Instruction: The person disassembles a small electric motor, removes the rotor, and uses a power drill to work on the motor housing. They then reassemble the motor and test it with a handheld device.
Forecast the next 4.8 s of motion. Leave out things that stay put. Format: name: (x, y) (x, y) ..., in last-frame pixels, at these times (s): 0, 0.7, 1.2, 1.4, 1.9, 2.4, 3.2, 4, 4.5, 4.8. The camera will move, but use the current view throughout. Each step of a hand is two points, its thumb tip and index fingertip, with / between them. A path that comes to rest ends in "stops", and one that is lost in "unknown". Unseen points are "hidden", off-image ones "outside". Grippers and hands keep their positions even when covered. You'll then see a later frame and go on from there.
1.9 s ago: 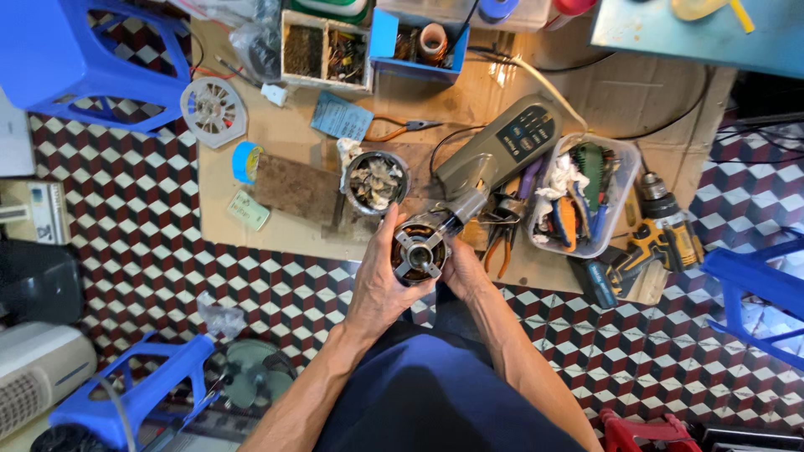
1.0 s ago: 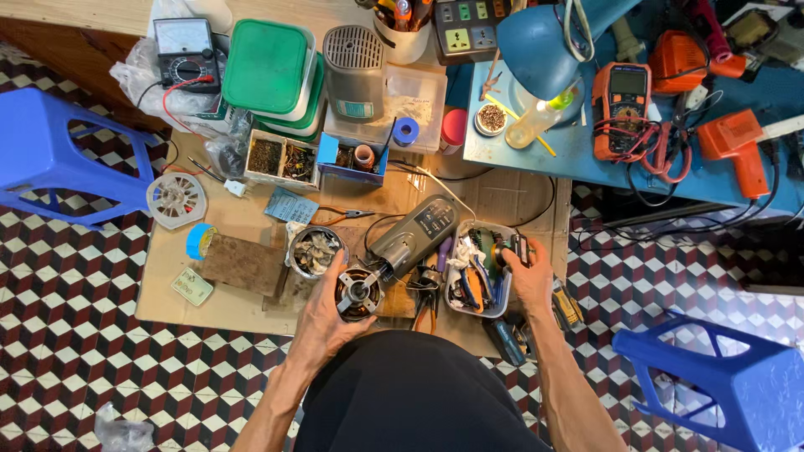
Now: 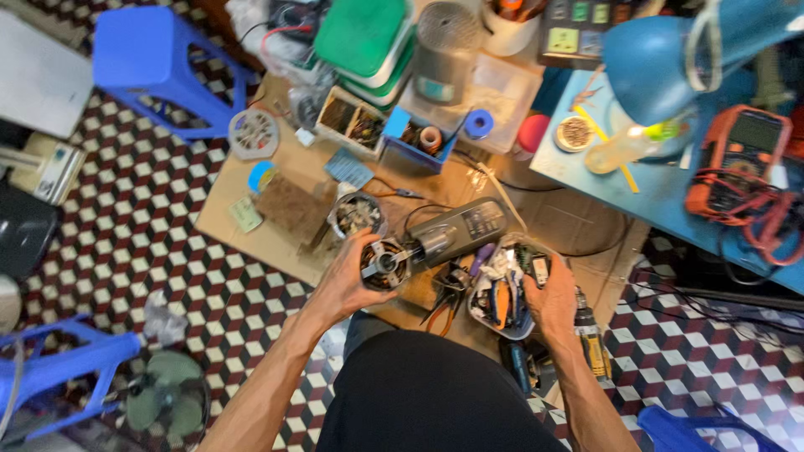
electric fan motor with attached grey control base: (384, 264) (387, 252) (388, 252) (387, 256) (391, 277) (383, 277) (375, 283) stops
small black flashlight: (536, 267) (520, 253) (517, 267) stops
left hand: (393, 298)/(377, 237) (396, 284)/(383, 227) (395, 288)/(375, 219) (392, 288)/(371, 218) (380, 295)/(373, 226) (364, 310)/(372, 229) (357, 306)/(374, 232) (358, 307)/(376, 243) (359, 306)/(378, 247) (357, 321)/(381, 249)
right hand: (526, 277)/(544, 256) (514, 253)/(529, 230) (410, 230)/(391, 223) (416, 228)/(401, 218) (381, 304)/(419, 294) (356, 295)/(414, 285) (345, 288)/(409, 292) (347, 291)/(410, 297) (342, 292)/(412, 296) (391, 325)/(447, 336)

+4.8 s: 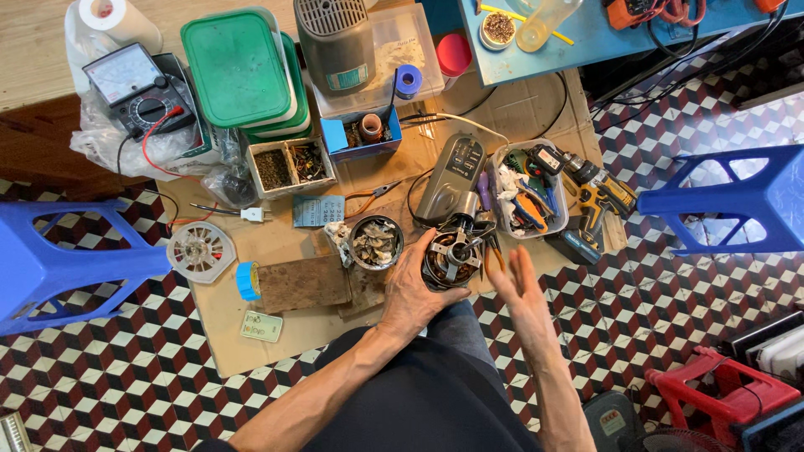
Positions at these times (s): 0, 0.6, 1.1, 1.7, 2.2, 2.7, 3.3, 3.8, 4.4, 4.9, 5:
electric fan motor with attached grey control base: (452, 256) (450, 260) (453, 259) (457, 249) (460, 249) (460, 247) (474, 192) (435, 172) (422, 132) (416, 111) (418, 113)
left hand: (469, 296)/(431, 230) (468, 297)/(420, 226) (464, 288)/(422, 227) (452, 279)/(432, 218) (466, 288)/(437, 220) (462, 288)/(435, 218) (492, 225)/(448, 188) (457, 187)/(452, 184) (439, 129)/(431, 137) (422, 102)/(415, 119) (429, 102)/(423, 123)
right hand: (496, 275)/(526, 250) (486, 278)/(507, 255) (428, 280)/(481, 241) (434, 271)/(477, 229) (438, 271)/(481, 231) (436, 272)/(480, 233) (458, 217)/(493, 165) (417, 191)/(445, 148) (450, 76)/(430, 88) (471, 122)/(462, 89) (469, 127)/(465, 90)

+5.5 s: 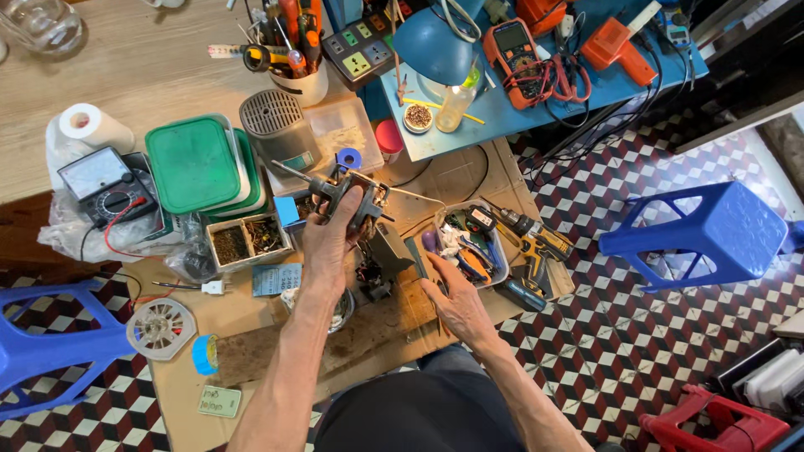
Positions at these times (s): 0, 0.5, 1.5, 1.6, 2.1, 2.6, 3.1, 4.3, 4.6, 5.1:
electric fan motor with attached grey control base: (350, 203) (347, 192) (350, 169) (346, 172) (352, 173) (328, 168) (323, 175) (289, 281) (293, 291) (296, 291)
yellow and black cordless drill: (534, 245) (534, 245) (534, 245) (534, 245) (534, 237) (532, 232) (601, 238) (424, 216) (394, 222) (372, 244)
left hand: (355, 195)/(354, 199) (346, 183)/(343, 189) (350, 160)/(336, 166) (350, 165)/(337, 171) (350, 165)/(342, 168) (314, 147)/(320, 170) (296, 149)/(311, 157) (242, 293)/(273, 265) (248, 301)/(284, 272) (247, 300)/(286, 271)
right hand: (425, 283)/(433, 255) (536, 262)/(543, 257) (499, 262)/(506, 250) (513, 264)/(522, 255) (523, 249)/(536, 251) (511, 244)/(514, 241) (577, 261)/(574, 260) (412, 252)/(408, 237) (388, 256)/(391, 245) (369, 276)/(373, 266)

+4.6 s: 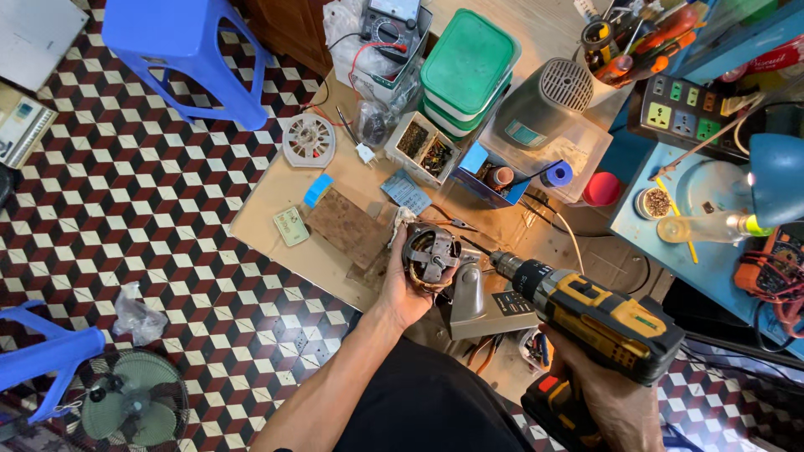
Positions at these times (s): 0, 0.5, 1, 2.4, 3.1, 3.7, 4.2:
yellow and black cordless drill: (594, 323) (558, 317) (555, 321) (542, 304) (540, 292) stops
right hand: (550, 331)/(557, 324) (519, 326)/(525, 320) (514, 332)/(520, 327) (520, 336)/(526, 313) (508, 319)/(509, 300) stops

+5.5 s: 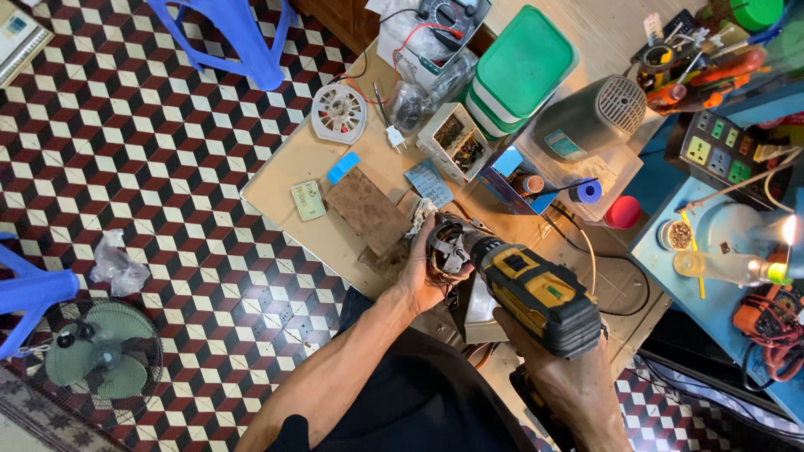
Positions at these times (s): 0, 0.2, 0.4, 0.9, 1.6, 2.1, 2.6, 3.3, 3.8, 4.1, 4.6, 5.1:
yellow and black cordless drill: (540, 298) (543, 295) (543, 297) (545, 296) (543, 301) (546, 294) (529, 297) (524, 302) (526, 318) (525, 320) (529, 367) (506, 369)
right hand: (498, 318)/(507, 299) (501, 320)/(506, 309) (502, 326)/(512, 298) (505, 327)/(513, 308) (505, 339)/(498, 305) (505, 313)/(510, 295) (496, 323)/(507, 314) (499, 329)/(510, 315) (494, 343)/(494, 314) (495, 356)/(489, 330) (484, 387)/(497, 366) (498, 416)/(472, 377)

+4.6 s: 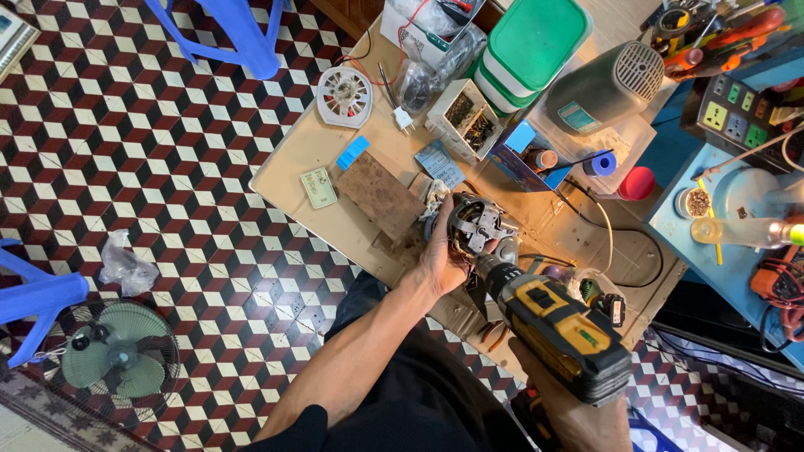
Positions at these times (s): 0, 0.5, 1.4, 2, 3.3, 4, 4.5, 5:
electric fan motor with attached grey control base: (476, 227) (476, 227) (475, 230) (473, 233) (464, 239) (463, 240) (455, 238) (453, 236)
yellow and black cordless drill: (559, 330) (535, 334) (510, 341) (496, 344) (457, 362) (458, 371) (536, 385) (528, 366)
left hand: (444, 199)/(480, 206) (443, 198)/(482, 207) (442, 204)/(486, 215) (441, 204)/(487, 224) (434, 211)/(472, 223) (435, 213)/(471, 224) (430, 209)/(467, 226) (428, 211)/(464, 223)
right hand: (515, 353)/(526, 332) (529, 380)/(502, 344) (490, 371)/(522, 310) (481, 364)/(517, 302) (450, 392)/(492, 317) (453, 407)/(492, 333) (500, 400)/(515, 380) (492, 382)/(504, 360)

